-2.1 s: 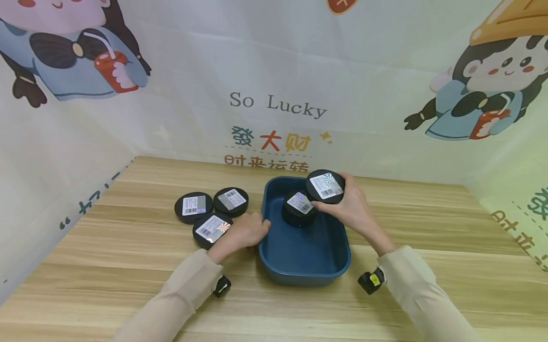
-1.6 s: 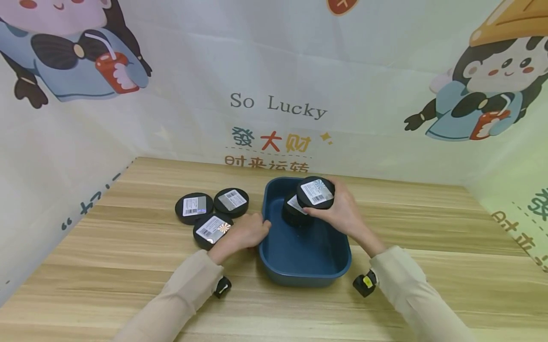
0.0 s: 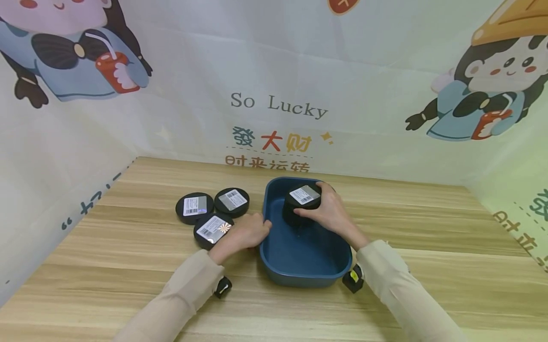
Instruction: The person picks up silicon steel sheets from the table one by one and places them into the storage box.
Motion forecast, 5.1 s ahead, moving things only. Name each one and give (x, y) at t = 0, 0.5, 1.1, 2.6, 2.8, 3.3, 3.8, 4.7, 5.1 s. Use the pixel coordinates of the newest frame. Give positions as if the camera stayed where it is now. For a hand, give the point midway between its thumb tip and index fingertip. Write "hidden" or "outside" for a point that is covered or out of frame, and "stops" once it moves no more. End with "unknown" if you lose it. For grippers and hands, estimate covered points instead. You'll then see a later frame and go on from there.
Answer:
left hand: (261, 222) (261, 222) (261, 222) (261, 222) (261, 222) (260, 223) (260, 217) (213, 218) (208, 227)
right hand: (298, 194) (298, 194) (297, 196) (325, 214) (328, 220) (329, 222) stops

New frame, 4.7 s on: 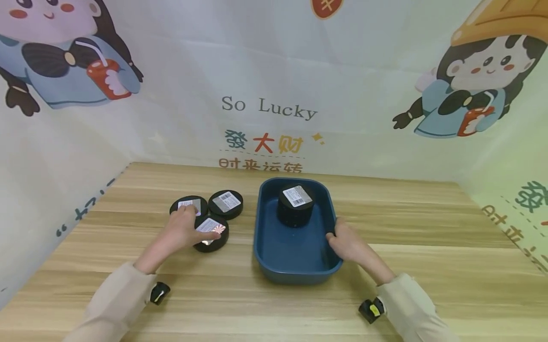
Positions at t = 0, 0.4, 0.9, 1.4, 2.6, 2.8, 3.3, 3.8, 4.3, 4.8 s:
black round disc with label: (210, 233) (210, 233) (212, 232) (217, 232) (218, 215) (221, 210) (241, 213) (269, 218) (290, 228) (297, 231)
left hand: (206, 221) (202, 230) (206, 237) (214, 231) (214, 211) (217, 208) (238, 210) (263, 214) (282, 223) (288, 226)

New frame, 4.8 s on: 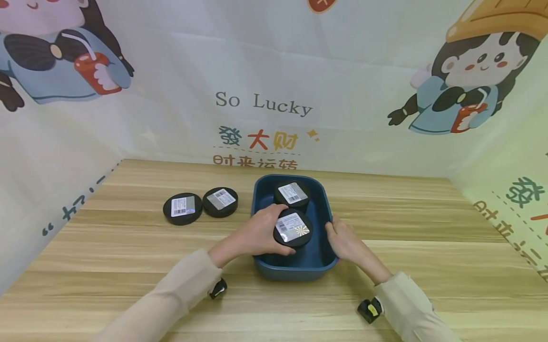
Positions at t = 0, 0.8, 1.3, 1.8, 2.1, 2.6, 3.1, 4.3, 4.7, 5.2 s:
black round disc with label: (292, 229) (296, 230) (295, 235) (294, 239) (294, 241) stops
left hand: (284, 223) (288, 225) (287, 233) (286, 238) (284, 240) (282, 243) (281, 243) (261, 205) (236, 199) (204, 195)

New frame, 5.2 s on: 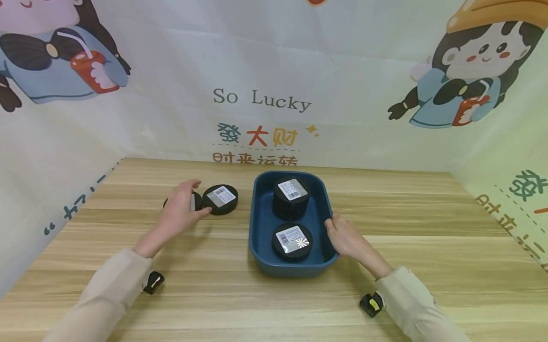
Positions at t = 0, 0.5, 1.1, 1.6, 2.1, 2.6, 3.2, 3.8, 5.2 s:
black round disc with label: (183, 202) (183, 202) (183, 202) (184, 205) (183, 207) (180, 202) (186, 192) (195, 186) (248, 199)
left hand: (204, 193) (188, 195) (185, 210) (186, 208) (184, 209) (183, 204) (185, 193) (194, 187) (247, 198)

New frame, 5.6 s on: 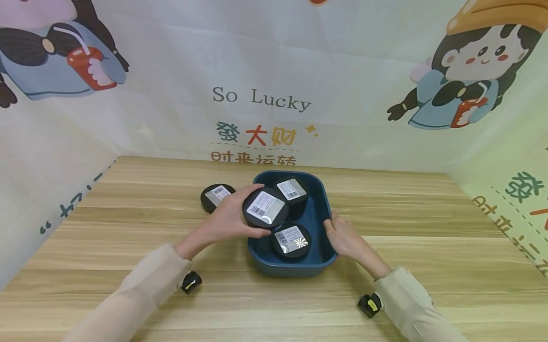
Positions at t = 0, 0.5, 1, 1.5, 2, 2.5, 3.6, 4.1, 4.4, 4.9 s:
black round disc with label: (265, 208) (280, 218) (286, 224) (289, 228) (290, 231) (291, 233) stops
left hand: (260, 205) (274, 213) (278, 219) (282, 223) (282, 225) (282, 227) stops

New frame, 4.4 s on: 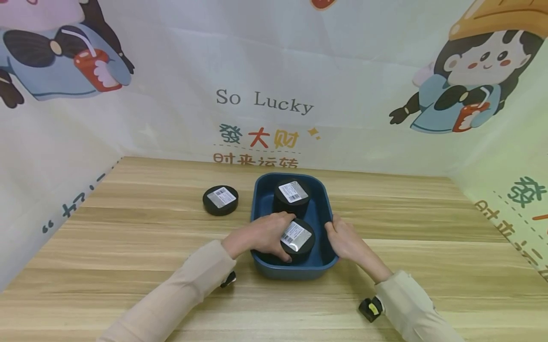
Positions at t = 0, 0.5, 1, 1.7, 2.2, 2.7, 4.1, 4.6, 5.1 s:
left hand: (286, 233) (286, 232) (284, 223) (251, 189) (229, 188) (218, 193) (220, 203) (218, 202) (217, 193)

